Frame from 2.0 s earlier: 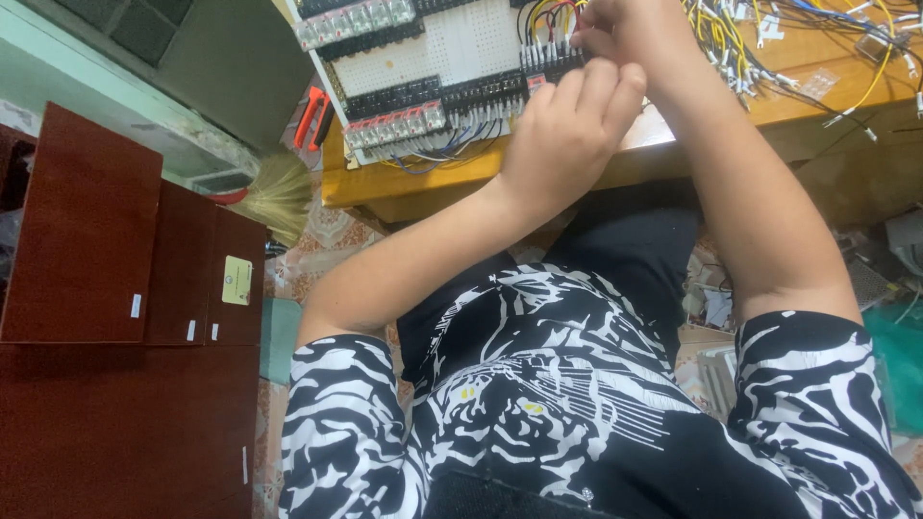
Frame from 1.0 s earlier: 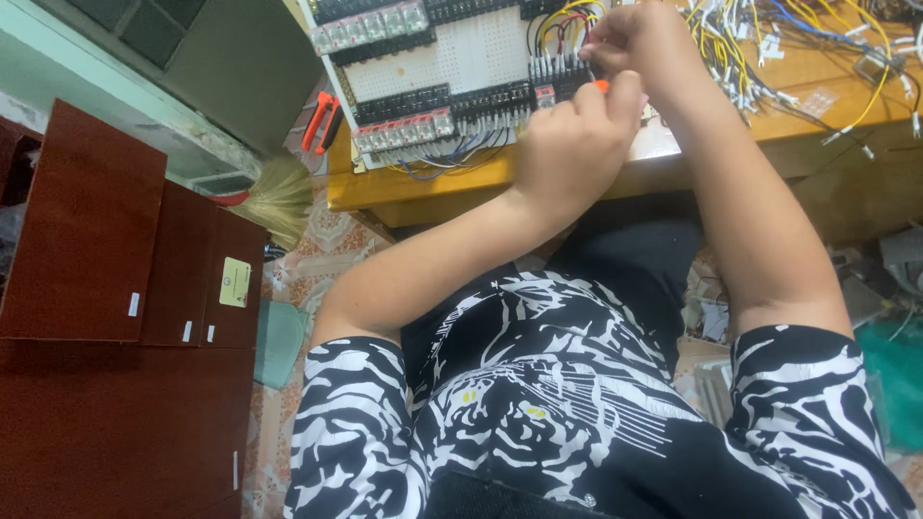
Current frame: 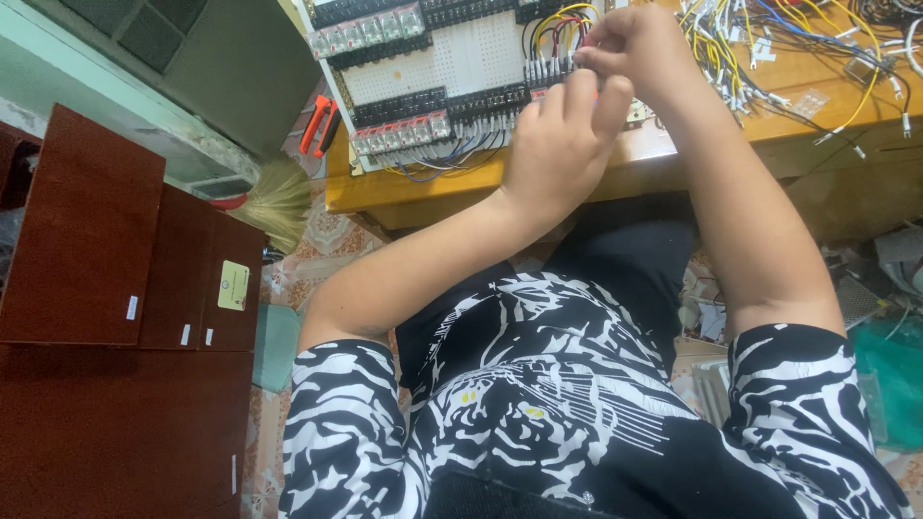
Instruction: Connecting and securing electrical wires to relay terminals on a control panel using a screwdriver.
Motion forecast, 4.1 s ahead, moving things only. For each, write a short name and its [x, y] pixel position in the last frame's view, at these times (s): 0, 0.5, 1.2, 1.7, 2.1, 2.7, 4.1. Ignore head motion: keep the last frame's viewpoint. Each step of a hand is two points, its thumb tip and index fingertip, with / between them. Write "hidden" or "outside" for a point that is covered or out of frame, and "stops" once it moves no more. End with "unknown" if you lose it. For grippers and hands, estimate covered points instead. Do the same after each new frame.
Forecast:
orange and purple screwdriver: [600, 87] [602, 91] [601, 95] [602, 91] [604, 102] [608, 120] [574, 281]
left hand: [607, 96]/[612, 92] [609, 100]/[627, 91] [646, 105]/[616, 86] [594, 97]/[625, 79] [595, 97]/[622, 87] [619, 122]/[620, 109] [584, 301]/[572, 280]
right hand: [578, 53]/[590, 55] [578, 54]/[590, 54] [586, 53]/[588, 50] [574, 51]/[588, 51] [571, 50]/[585, 50] [574, 52]/[609, 20] [584, 40]/[616, 34]

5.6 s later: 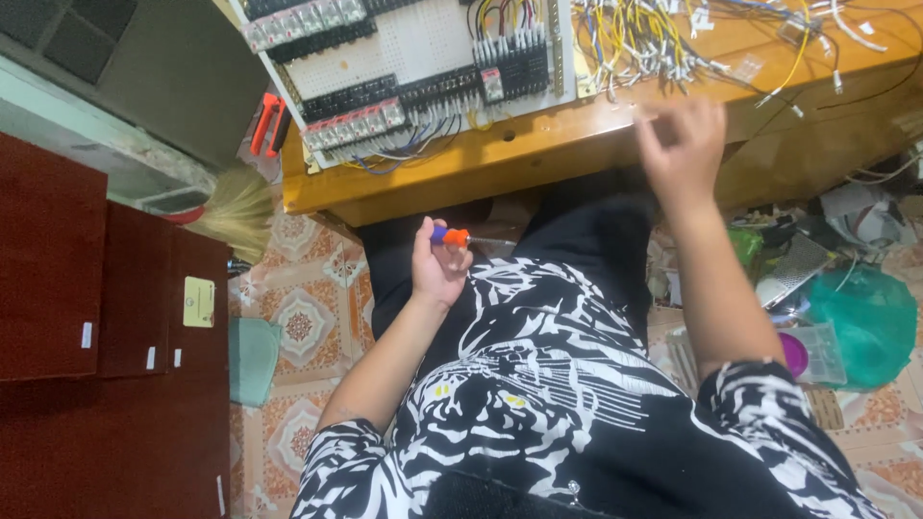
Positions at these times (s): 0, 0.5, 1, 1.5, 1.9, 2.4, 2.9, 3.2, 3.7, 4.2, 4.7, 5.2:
orange and purple screwdriver: [453, 236] [454, 236] [467, 233] [458, 233] [458, 230] [437, 236] [448, 237] [477, 246] [463, 252] [462, 239] [422, 246] [388, 215]
short yellow wire: hidden hidden hidden hidden hidden hidden [492, 252] [501, 247] [529, 218] [510, 212] [464, 227] [474, 110]
left hand: [428, 220]/[444, 229] [425, 220]/[440, 229] [437, 225]/[447, 224] [432, 224]/[443, 229] [457, 248]/[457, 228] [448, 231]/[465, 240] [468, 239]/[484, 223] [499, 258]/[498, 249] [476, 256]/[473, 252] [483, 238]/[476, 231] [468, 233]/[458, 232] [405, 236]/[371, 206]
right hand: [642, 114]/[648, 118] [602, 89]/[616, 96] [624, 36]/[633, 16] [640, 27]/[642, 30] [702, 27]/[694, 16] [704, 52]/[695, 47] [512, 244]/[509, 240] [505, 241]/[506, 238] [574, 185]/[578, 189] [527, 222]/[529, 188] [473, 233]/[467, 221] [449, 119]/[454, 120]

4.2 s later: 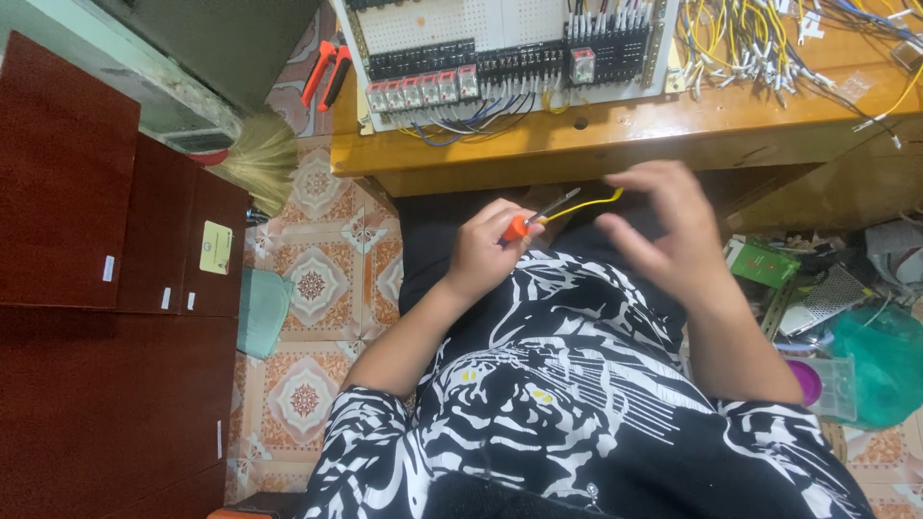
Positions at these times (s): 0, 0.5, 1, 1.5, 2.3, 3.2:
orange and purple screwdriver: [522, 225] [482, 227] [451, 189] [418, 160] [472, 123] [479, 121]
short yellow wire: [583, 205] [531, 213] [572, 89] [517, 20] [522, 16] [498, 28]
left hand: [544, 227]/[538, 219] [533, 220]/[523, 217] [465, 213]/[436, 177] [399, 184]/[375, 158] [484, 162]/[487, 157] [491, 158]/[505, 148]
right hand: [603, 218]/[612, 182] [539, 221]/[535, 208] [541, 95]/[546, 97] [495, 26]/[499, 24] [497, 37]/[502, 30] [473, 46]/[482, 40]

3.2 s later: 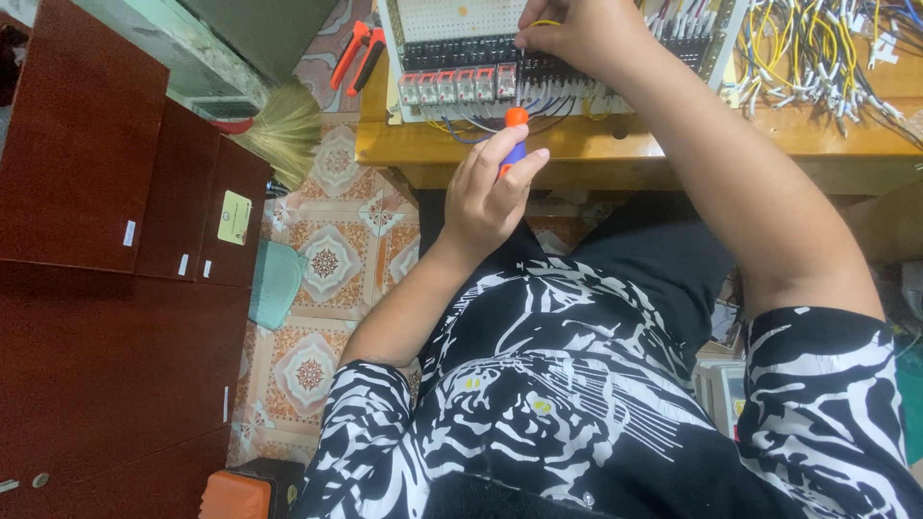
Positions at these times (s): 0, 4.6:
orange and purple screwdriver: [516, 123] [376, 112]
left hand: [524, 161]/[541, 154] [382, 132]/[362, 123]
right hand: [516, 38]/[527, 32] [449, 25]/[453, 40]

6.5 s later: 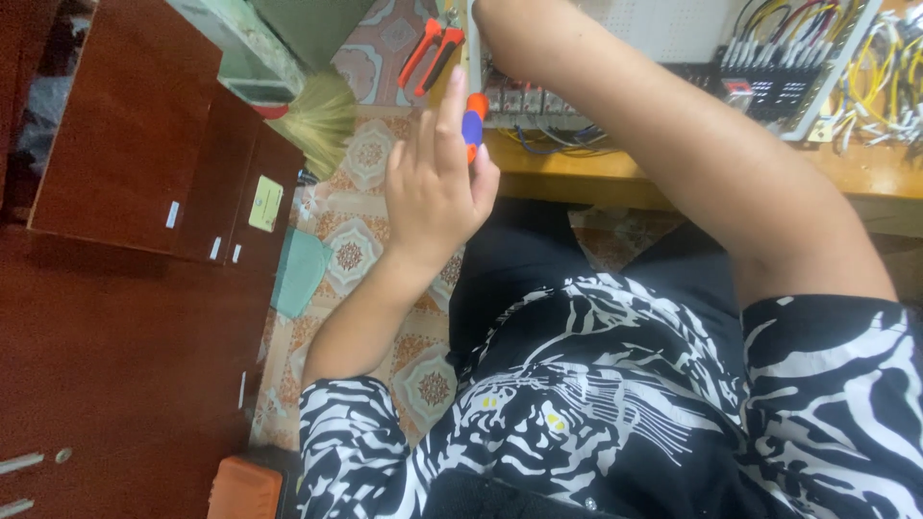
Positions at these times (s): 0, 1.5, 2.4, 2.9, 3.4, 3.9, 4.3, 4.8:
orange and purple screwdriver: [476, 110] [486, 114] [442, 152] [456, 139] [474, 117] [482, 105] [478, 104] [456, 105]
left hand: [479, 145]/[459, 84] [500, 138]/[483, 103] [456, 170]/[431, 166] [472, 158]/[448, 153] [490, 130]/[470, 130] [479, 149]/[483, 119] [484, 145]/[482, 119] [456, 129]/[442, 122]
right hand: [513, 32]/[514, 36] [517, 45]/[506, 54] [521, 44]/[510, 49] [530, 70]/[531, 70] [527, 51]/[523, 64] [523, 61]/[521, 56] [509, 44]/[514, 44] [566, 15]/[569, 32]

